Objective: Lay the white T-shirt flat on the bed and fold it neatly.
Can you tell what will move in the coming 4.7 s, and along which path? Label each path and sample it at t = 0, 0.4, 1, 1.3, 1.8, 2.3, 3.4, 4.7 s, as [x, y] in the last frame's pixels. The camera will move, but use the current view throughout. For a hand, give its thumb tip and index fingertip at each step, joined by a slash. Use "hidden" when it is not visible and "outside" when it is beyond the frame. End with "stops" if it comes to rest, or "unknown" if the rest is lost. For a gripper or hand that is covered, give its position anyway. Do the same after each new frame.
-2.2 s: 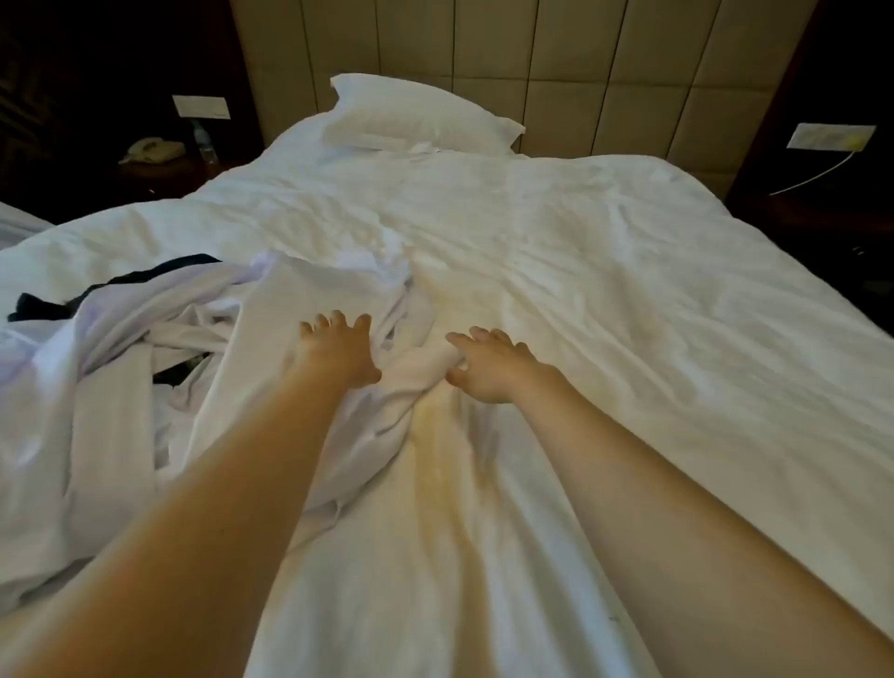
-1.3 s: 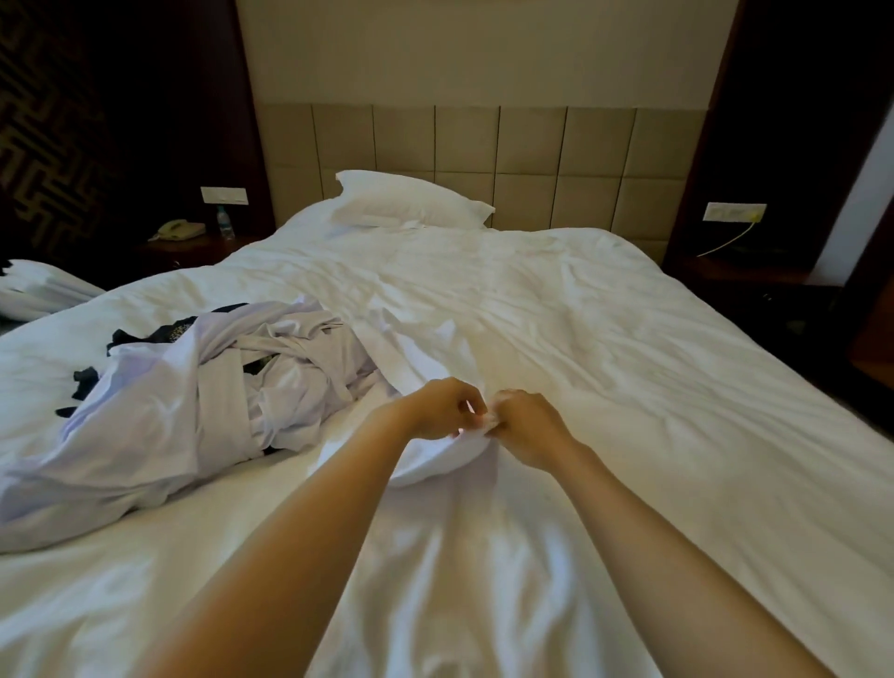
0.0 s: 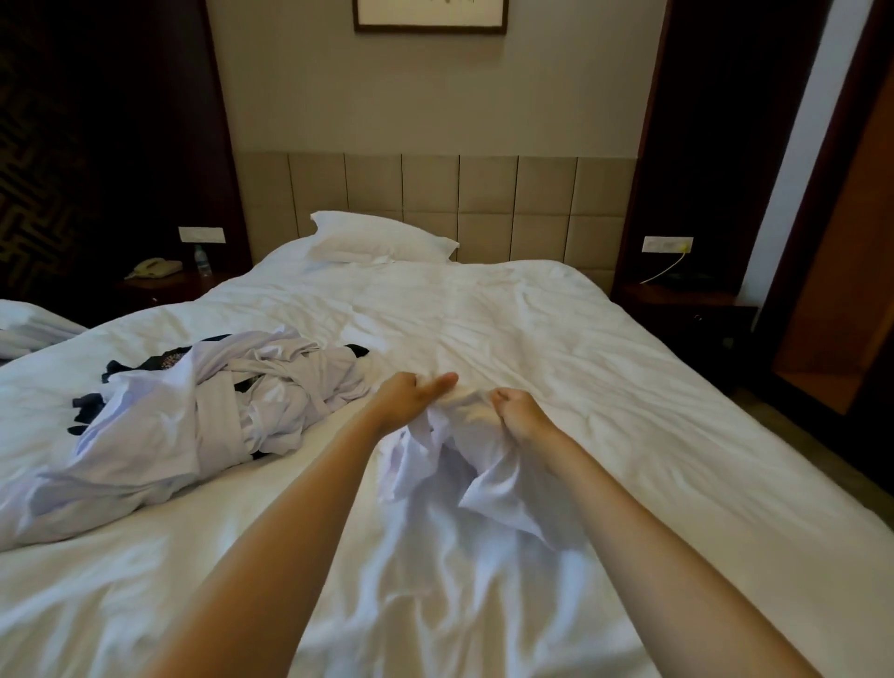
white T-shirt with green print: [472, 459] [486, 444] [496, 460] [505, 432] [497, 435] [488, 452] [517, 360] [500, 419]
left hand: [454, 374]/[431, 407] [506, 318]/[492, 325] [417, 297]/[412, 302] [405, 235]/[412, 262] [418, 225]/[423, 264] [446, 280]/[425, 283] [404, 120]/[407, 154] [435, 252]/[453, 241]
right hand: [488, 397]/[484, 411] [498, 318]/[497, 324] [563, 277]/[546, 298] [586, 209]/[569, 254] [516, 324]/[506, 244] [621, 281]/[631, 305] [685, 180]/[676, 165] [538, 235]/[544, 247]

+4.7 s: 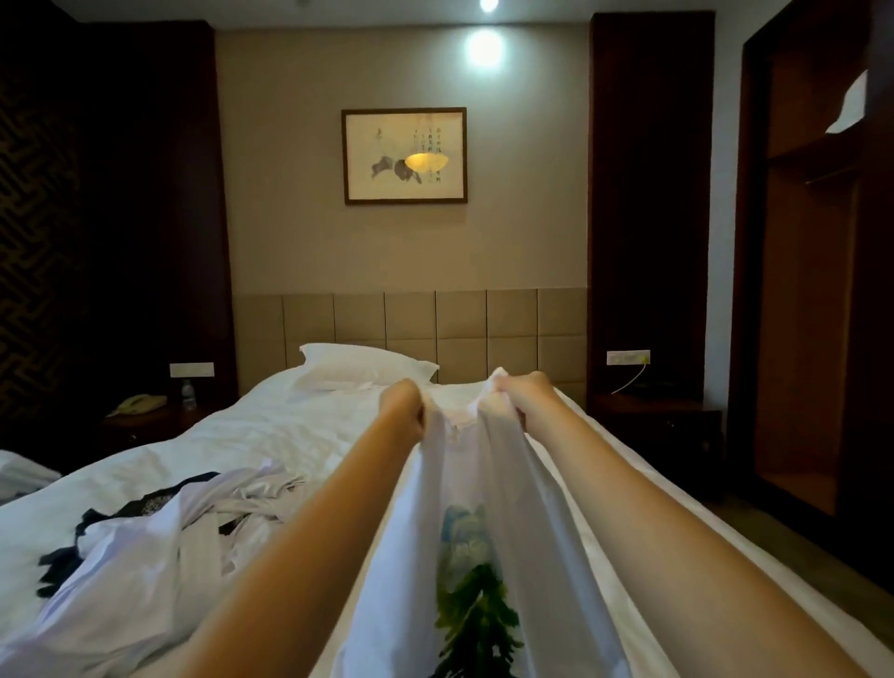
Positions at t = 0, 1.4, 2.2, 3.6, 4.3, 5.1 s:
white T-shirt with green print: [475, 545] [490, 576] [506, 567] [505, 579] [480, 581] [460, 478]
left hand: [411, 398]/[426, 390] [486, 394]/[476, 394] [494, 388]/[486, 413] [506, 376]/[510, 389] [436, 377]/[441, 396] [368, 344]/[377, 359]
right hand: [493, 380]/[501, 386] [477, 384]/[470, 396] [508, 390]/[505, 390] [530, 440]/[538, 452] [539, 552]/[533, 556] [586, 407]/[587, 403]

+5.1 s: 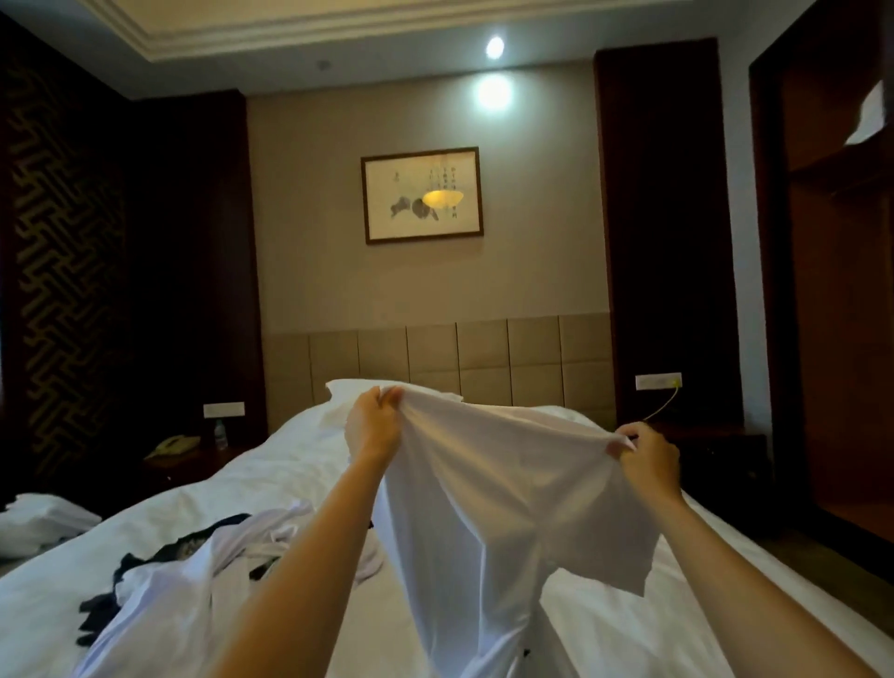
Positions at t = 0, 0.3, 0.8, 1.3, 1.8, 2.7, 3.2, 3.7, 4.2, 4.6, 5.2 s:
white T-shirt with green print: [489, 517] [511, 447] [517, 387] [530, 463] [518, 601] [530, 644] [508, 639] [486, 644] [495, 658] [505, 658] [505, 645]
left hand: [391, 384]/[401, 398] [396, 303]/[408, 309] [385, 171]/[396, 180] [385, 192]/[404, 197] [435, 427]/[445, 425] [478, 539]/[469, 542] [464, 557]/[443, 559] [452, 541]/[448, 540] [455, 538]/[459, 525] [580, 611]/[558, 591] [557, 620]/[560, 616]
right hand: [615, 439]/[616, 435] [654, 338]/[652, 358] [743, 191]/[733, 219] [805, 206]/[800, 221] [667, 467]/[673, 476] [611, 566]/[618, 572] [514, 550]/[517, 528] [475, 563]/[479, 543] [508, 562]/[511, 542] [602, 592]/[603, 569] [630, 566]/[636, 574]

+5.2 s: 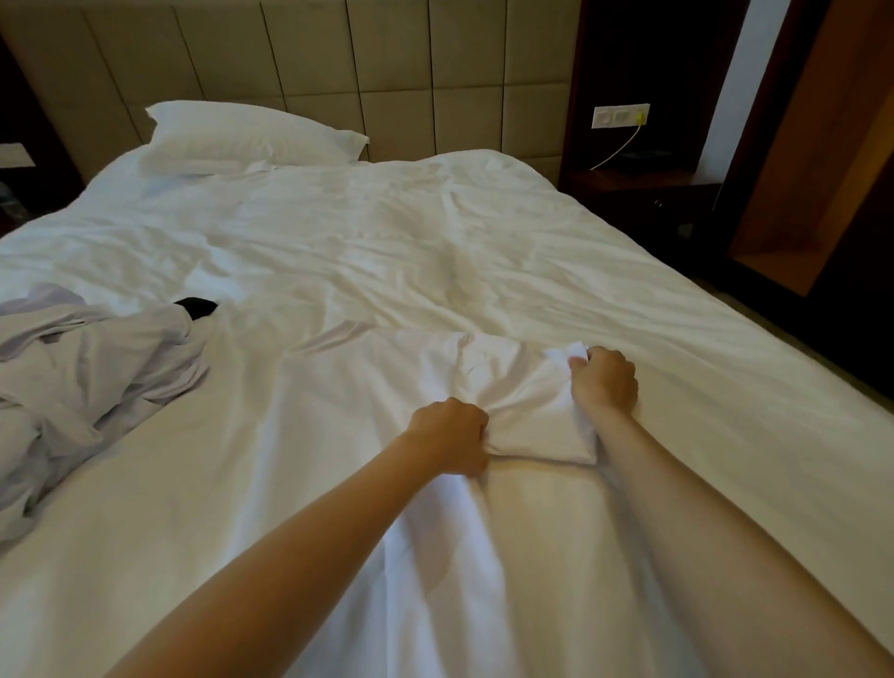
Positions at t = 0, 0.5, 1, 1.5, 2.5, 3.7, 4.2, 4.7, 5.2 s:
white T-shirt with green print: [391, 475] [391, 460] [378, 461] [364, 470] [379, 492] [390, 504] [395, 527] [377, 611] outside
left hand: [470, 445]/[475, 440] [512, 364]/[502, 342] [494, 369]/[481, 344] [465, 388]/[452, 361] [354, 382]/[368, 387] [368, 410]/[356, 373] [339, 455]/[321, 420] [287, 598]/[263, 533] outside
right hand: [582, 355]/[586, 363] [598, 351]/[611, 374] [588, 365]/[587, 394] [547, 410]/[570, 417] [388, 358]/[374, 350] [408, 408]/[430, 373] [434, 450]/[459, 411] [447, 574]/[485, 485] outside

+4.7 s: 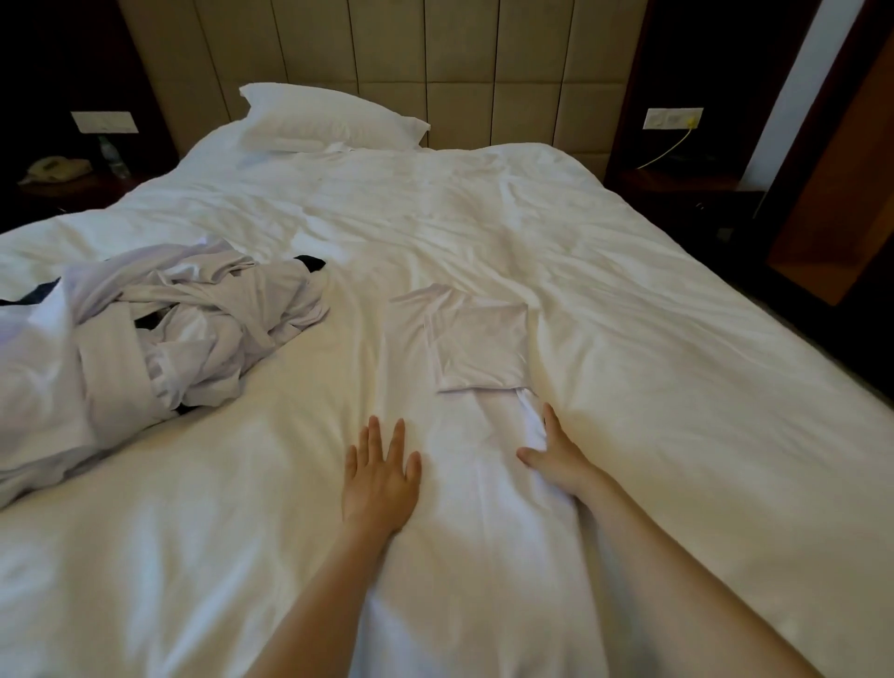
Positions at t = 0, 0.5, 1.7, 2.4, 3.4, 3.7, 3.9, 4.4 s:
white T-shirt with green print: [468, 468] [468, 544] [471, 590] [473, 554] [466, 466] stops
left hand: [413, 450]/[393, 413] [426, 571]/[369, 484] outside outside/[415, 673] [380, 529]/[382, 543] [375, 505]/[376, 536] [370, 507]/[367, 506] [408, 498]/[403, 437]
right hand: [517, 450]/[543, 401] [534, 569]/[557, 517] outside [623, 655]/[594, 654] [535, 527]/[557, 521] [535, 505]/[560, 500] [539, 496]/[560, 498] [499, 507]/[516, 456]

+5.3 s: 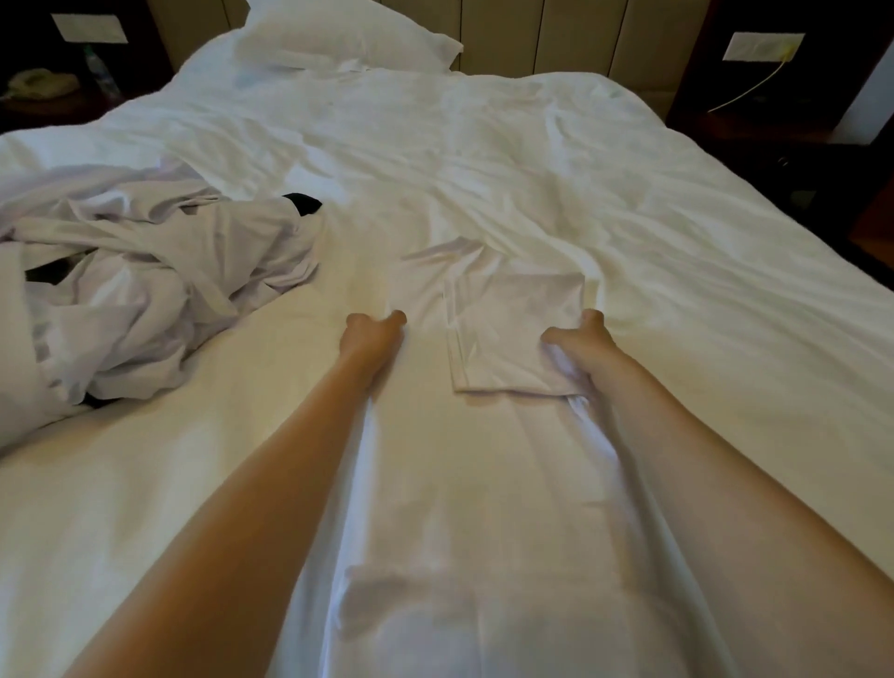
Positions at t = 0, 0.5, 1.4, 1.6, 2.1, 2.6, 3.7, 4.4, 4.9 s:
white T-shirt with green print: [482, 461] [487, 436] [496, 526] [501, 556] [497, 565] [498, 574] [505, 598] outside [502, 657]
left hand: [398, 313]/[374, 328] [414, 273]/[394, 287] [379, 394]/[377, 387] [379, 474]/[387, 442] [422, 452]/[431, 428] [428, 431]/[431, 423] [373, 485]/[363, 460] outside [462, 614]/[431, 513]
right hand: [544, 335]/[573, 324] [537, 292]/[546, 297] [603, 391]/[595, 370] [617, 457]/[590, 445] [582, 429]/[548, 393] [544, 462]/[523, 477] [617, 499]/[633, 456] outside [547, 621]/[560, 531]

